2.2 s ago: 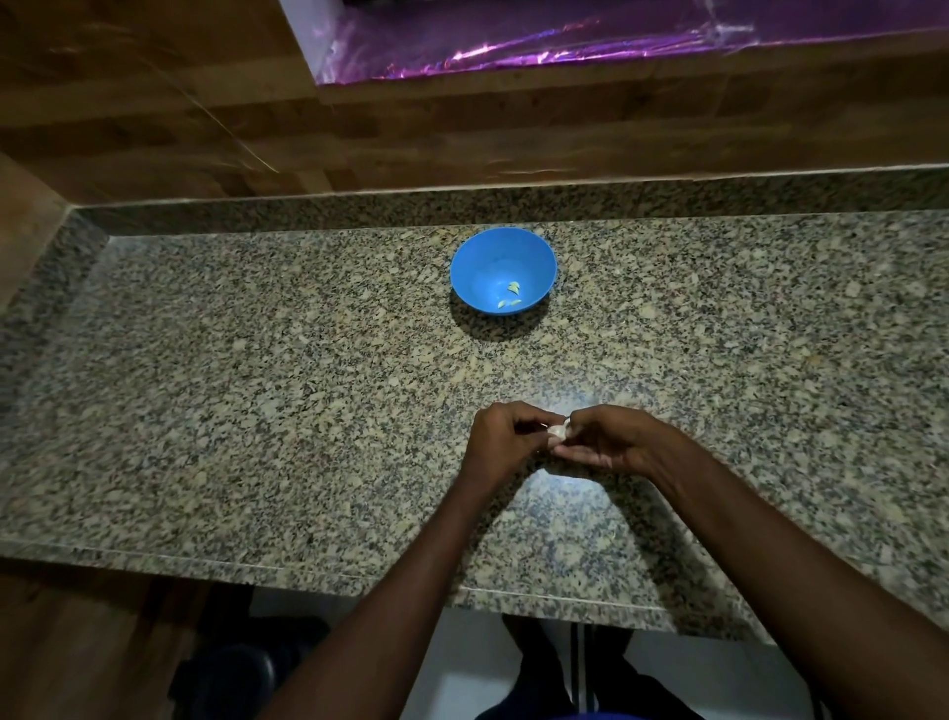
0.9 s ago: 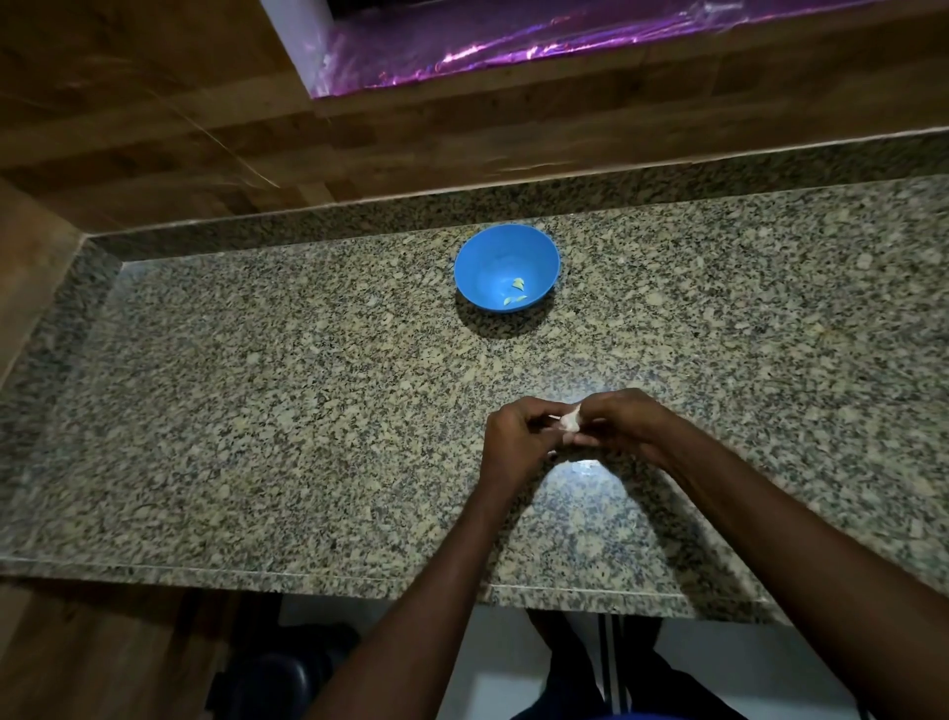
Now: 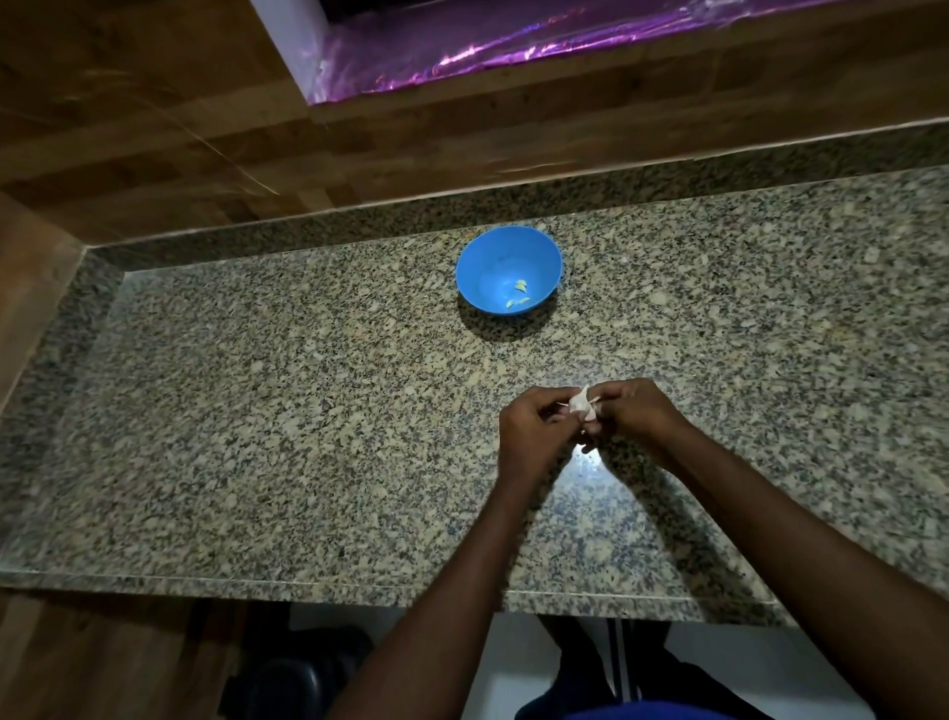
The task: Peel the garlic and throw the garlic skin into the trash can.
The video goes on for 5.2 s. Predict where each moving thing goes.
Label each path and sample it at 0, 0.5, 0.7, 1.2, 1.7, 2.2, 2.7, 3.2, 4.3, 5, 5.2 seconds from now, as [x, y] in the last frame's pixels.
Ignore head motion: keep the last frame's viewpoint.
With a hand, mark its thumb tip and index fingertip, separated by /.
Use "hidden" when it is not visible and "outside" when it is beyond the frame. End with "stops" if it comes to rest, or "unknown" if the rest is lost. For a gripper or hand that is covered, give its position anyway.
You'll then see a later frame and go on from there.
white garlic bulb: [581, 404] [559, 418] [561, 428] [561, 427] [550, 403] stops
small garlic clove: hidden [590, 418] [596, 424] [603, 435] [609, 435] [609, 436] [608, 437] [612, 424] [617, 429] [619, 425] [626, 420]
left hand: [578, 414]/[573, 392] [544, 415]/[551, 404] [533, 419]/[542, 410] [559, 456]/[563, 445] [577, 470]/[561, 429] [574, 472]/[557, 426] [575, 452]/[575, 435] [612, 427]/[605, 428] [592, 430]/[601, 422] [620, 425]/[613, 426] [618, 424]/[614, 422]
right hand: [595, 421]/[579, 415] [589, 431]/[587, 424] [601, 434]/[608, 434] [609, 439]/[610, 439] [609, 437]/[608, 436] [610, 464]/[614, 460] [612, 435]/[609, 434] [615, 421]/[619, 423] [618, 424]/[622, 450] [617, 420]/[631, 442] [631, 430]/[635, 439]

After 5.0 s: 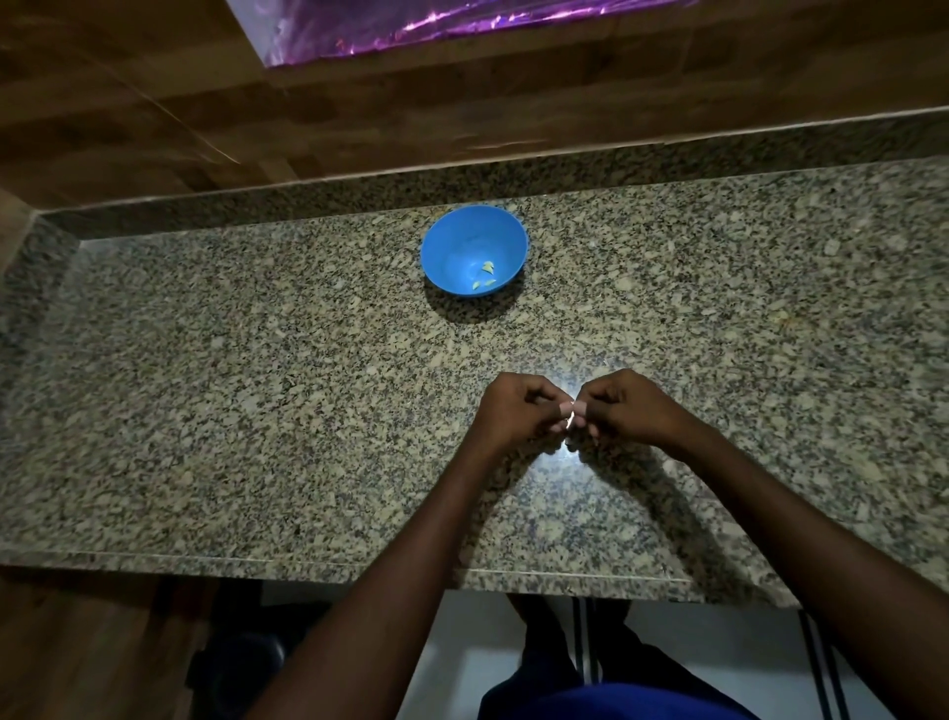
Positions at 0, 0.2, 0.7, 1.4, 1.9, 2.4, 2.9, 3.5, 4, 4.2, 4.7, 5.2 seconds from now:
left hand: [573, 408]/[567, 409] [572, 407]/[569, 406] [580, 407]/[570, 413] [569, 413]/[575, 427] [576, 402]/[562, 419] [573, 409]/[576, 401] [569, 404]/[575, 396] [567, 409]/[573, 400] [570, 408]/[568, 404] stops
right hand: [571, 403]/[583, 426] [584, 413]/[586, 423] [580, 405]/[587, 426] [589, 405]/[595, 424] [587, 409]/[598, 409] [588, 408]/[586, 418] [587, 403]/[584, 420] [589, 414]/[579, 408] [578, 408]/[576, 411] [580, 406]/[584, 418] [588, 396]/[583, 414] [586, 401]/[583, 410]

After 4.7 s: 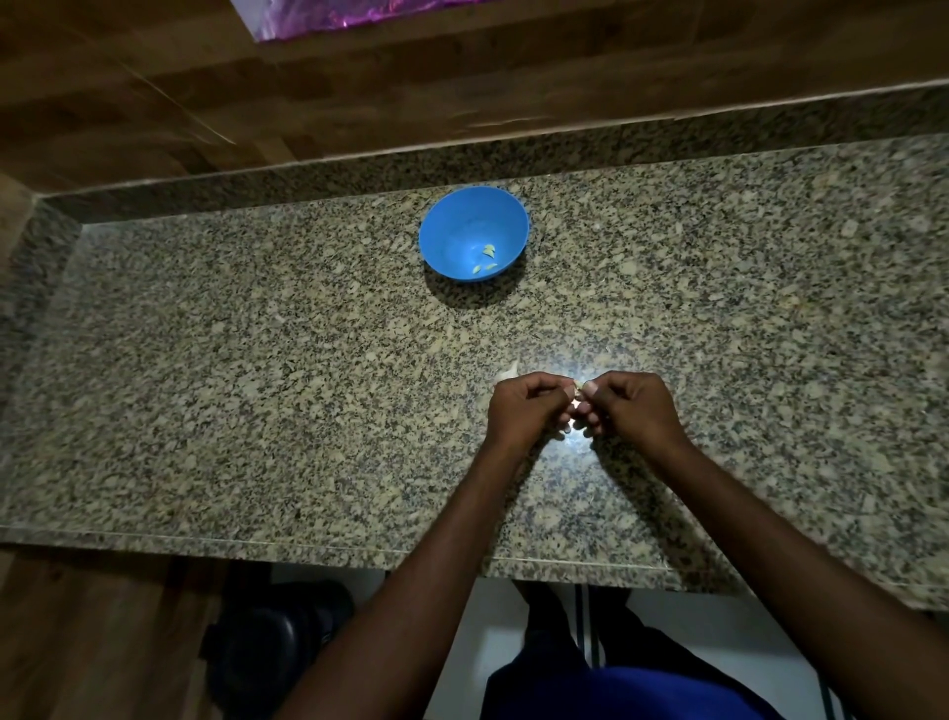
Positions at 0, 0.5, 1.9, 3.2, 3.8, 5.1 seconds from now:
small garlic clove: [578, 393] [576, 392] [541, 358] stops
papery garlic skins: hidden hidden [596, 417] [596, 417] [606, 423] [630, 427]
left hand: [570, 392]/[571, 391] [568, 391]/[570, 395] [549, 431]/[563, 400] [586, 437]/[593, 397] [601, 418]/[595, 426] [583, 434]/[590, 430]
right hand: [588, 384]/[583, 403] [585, 389]/[583, 399] [597, 416]/[585, 378] [635, 434]/[649, 426] [610, 425]/[614, 431] [644, 427]/[631, 419]

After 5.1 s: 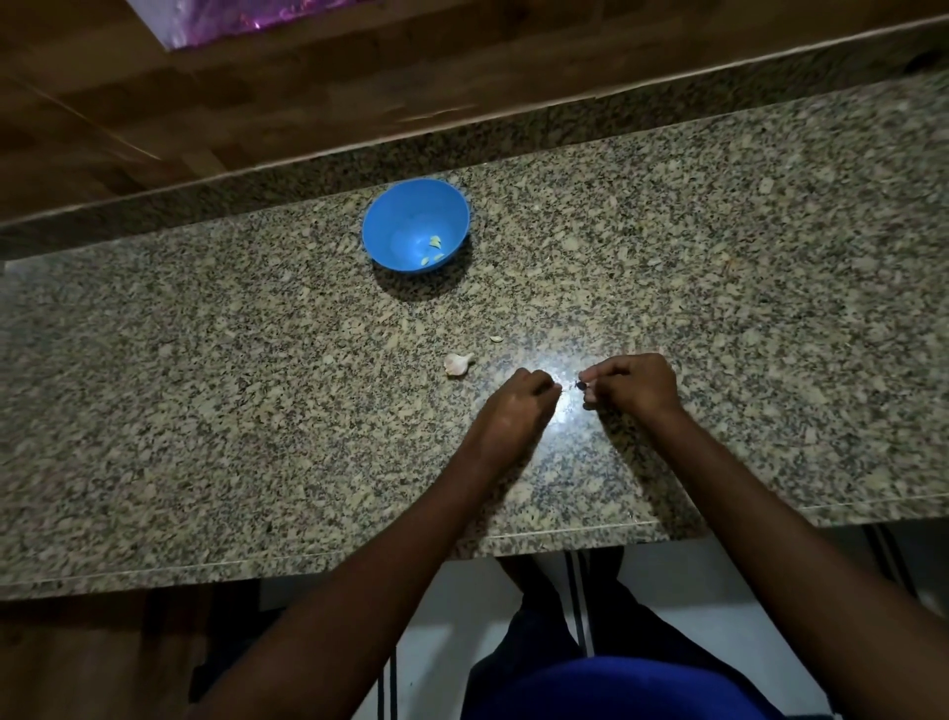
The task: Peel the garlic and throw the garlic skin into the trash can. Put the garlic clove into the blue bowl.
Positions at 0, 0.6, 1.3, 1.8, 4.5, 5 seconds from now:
papery garlic skins: [580, 387] [555, 410] [334, 497] outside hidden hidden
left hand: [543, 406]/[550, 402] [506, 444]/[518, 441] [359, 479]/[359, 471] outside outside/[170, 712] outside
right hand: [600, 392]/[586, 385] [569, 407]/[566, 407] [388, 464]/[386, 461] outside/[87, 715] [197, 683]/[210, 685] outside

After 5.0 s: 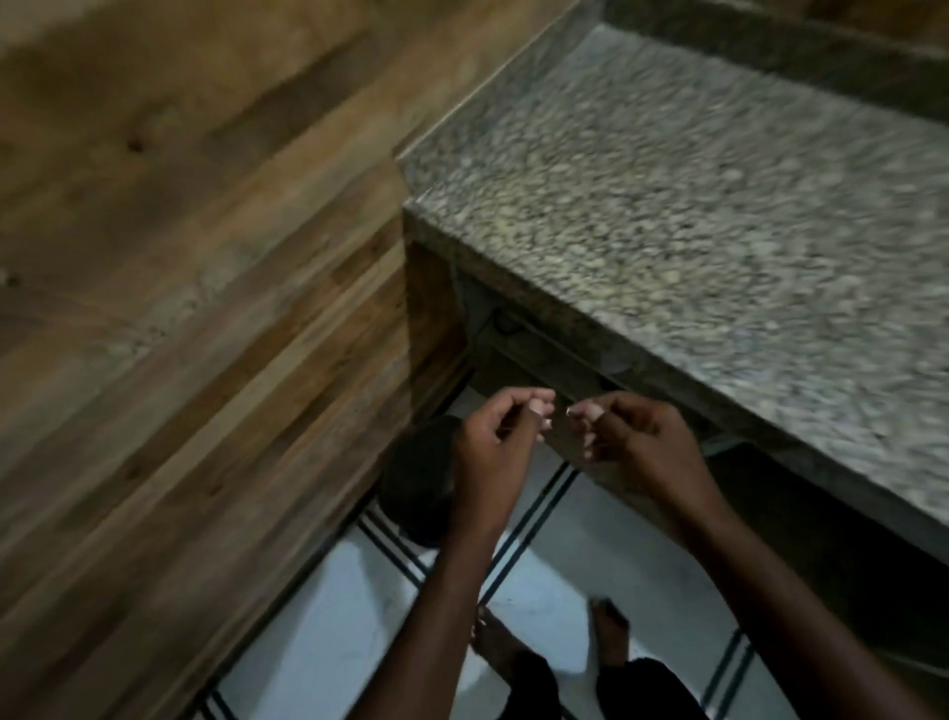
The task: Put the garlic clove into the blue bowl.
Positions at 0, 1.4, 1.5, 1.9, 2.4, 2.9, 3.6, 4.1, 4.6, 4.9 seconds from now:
left hand: [535, 404]/[557, 404] outside outside outside outside outside outside outside outside outside
right hand: [588, 406]/[572, 417] outside outside outside outside outside outside outside outside outside

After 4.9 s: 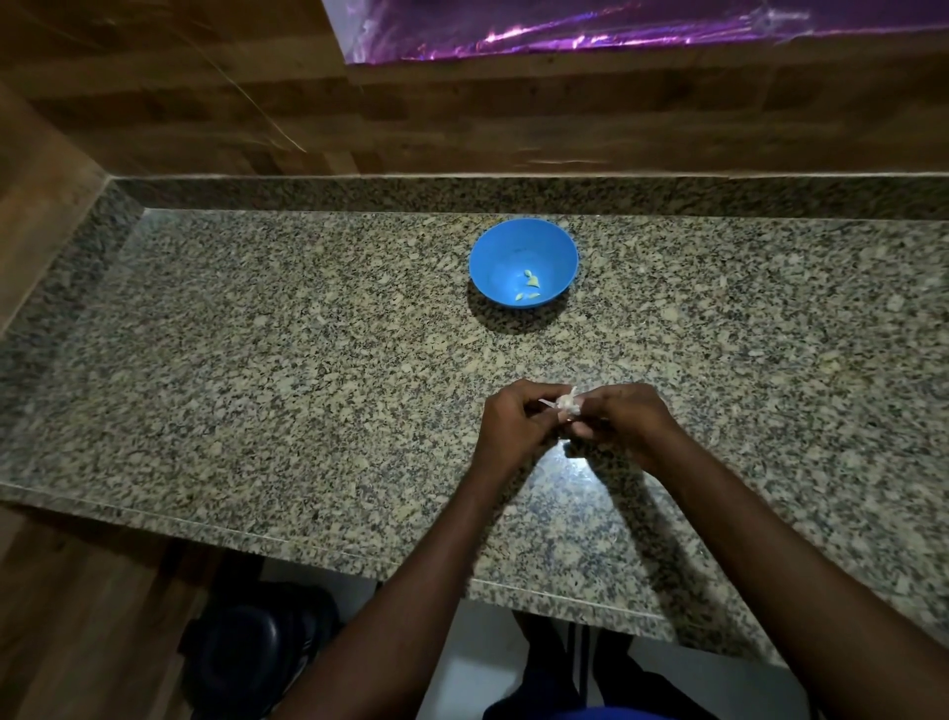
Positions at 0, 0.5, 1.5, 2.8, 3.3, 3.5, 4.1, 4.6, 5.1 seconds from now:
white garlic bulb: [569, 404] [536, 405] [540, 403] [540, 403] [540, 403] [540, 403] hidden hidden hidden
small garlic clove: hidden [598, 416] hidden [619, 428] [613, 431] [604, 425] [609, 428] [600, 422] [615, 424]
left hand: [564, 411]/[564, 388] [524, 416]/[540, 389] [562, 462]/[567, 430] [612, 427]/[609, 430] [608, 433]/[608, 438] [602, 430]/[601, 431] [604, 431]/[606, 431] [592, 425]/[595, 423] [605, 423]/[606, 421]
right hand: [576, 413]/[575, 416] [600, 415]/[600, 420] [622, 432]/[627, 442] [624, 430]/[622, 444] [620, 431]/[628, 445] [625, 425]/[629, 444] [620, 435]/[619, 445] [633, 447]/[643, 459] [625, 424]/[627, 433]

